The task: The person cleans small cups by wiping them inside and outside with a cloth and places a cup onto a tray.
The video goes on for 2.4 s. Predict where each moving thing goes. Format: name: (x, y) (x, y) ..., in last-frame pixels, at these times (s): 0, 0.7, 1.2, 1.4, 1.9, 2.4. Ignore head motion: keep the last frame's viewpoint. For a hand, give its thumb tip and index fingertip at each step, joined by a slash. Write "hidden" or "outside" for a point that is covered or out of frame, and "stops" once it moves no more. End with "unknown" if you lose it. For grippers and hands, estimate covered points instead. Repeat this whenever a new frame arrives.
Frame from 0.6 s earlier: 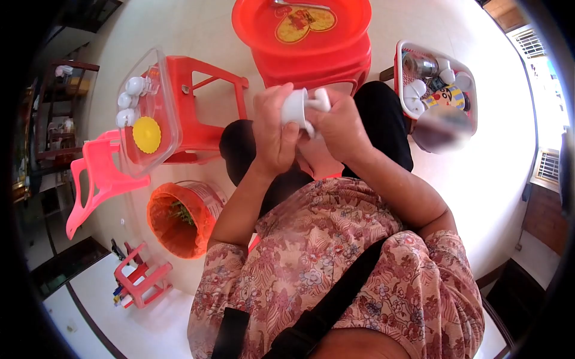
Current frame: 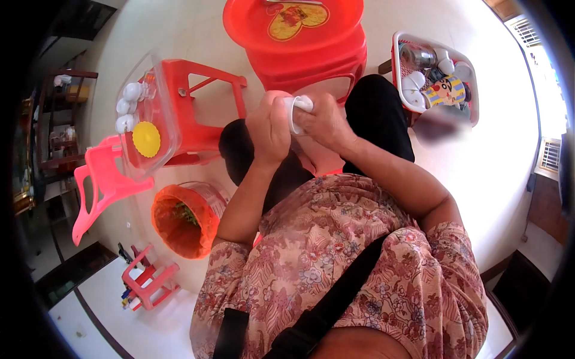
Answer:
small white cup: (289, 115) (292, 118) (301, 121) (297, 113) (289, 123) (298, 125)
white wiping cloth: (305, 104) (302, 107) (309, 113) (309, 103) (299, 116) (311, 122)
left hand: (278, 99)/(289, 99) (280, 97)/(290, 110) (286, 99)/(298, 111) (282, 95)/(300, 102) (277, 104)/(289, 109) (285, 112)/(293, 110)
right hand: (289, 111)/(300, 115) (295, 109)/(305, 108) (302, 115)/(312, 108) (299, 107)/(305, 103) (299, 116)/(306, 108) (294, 127)/(293, 139)

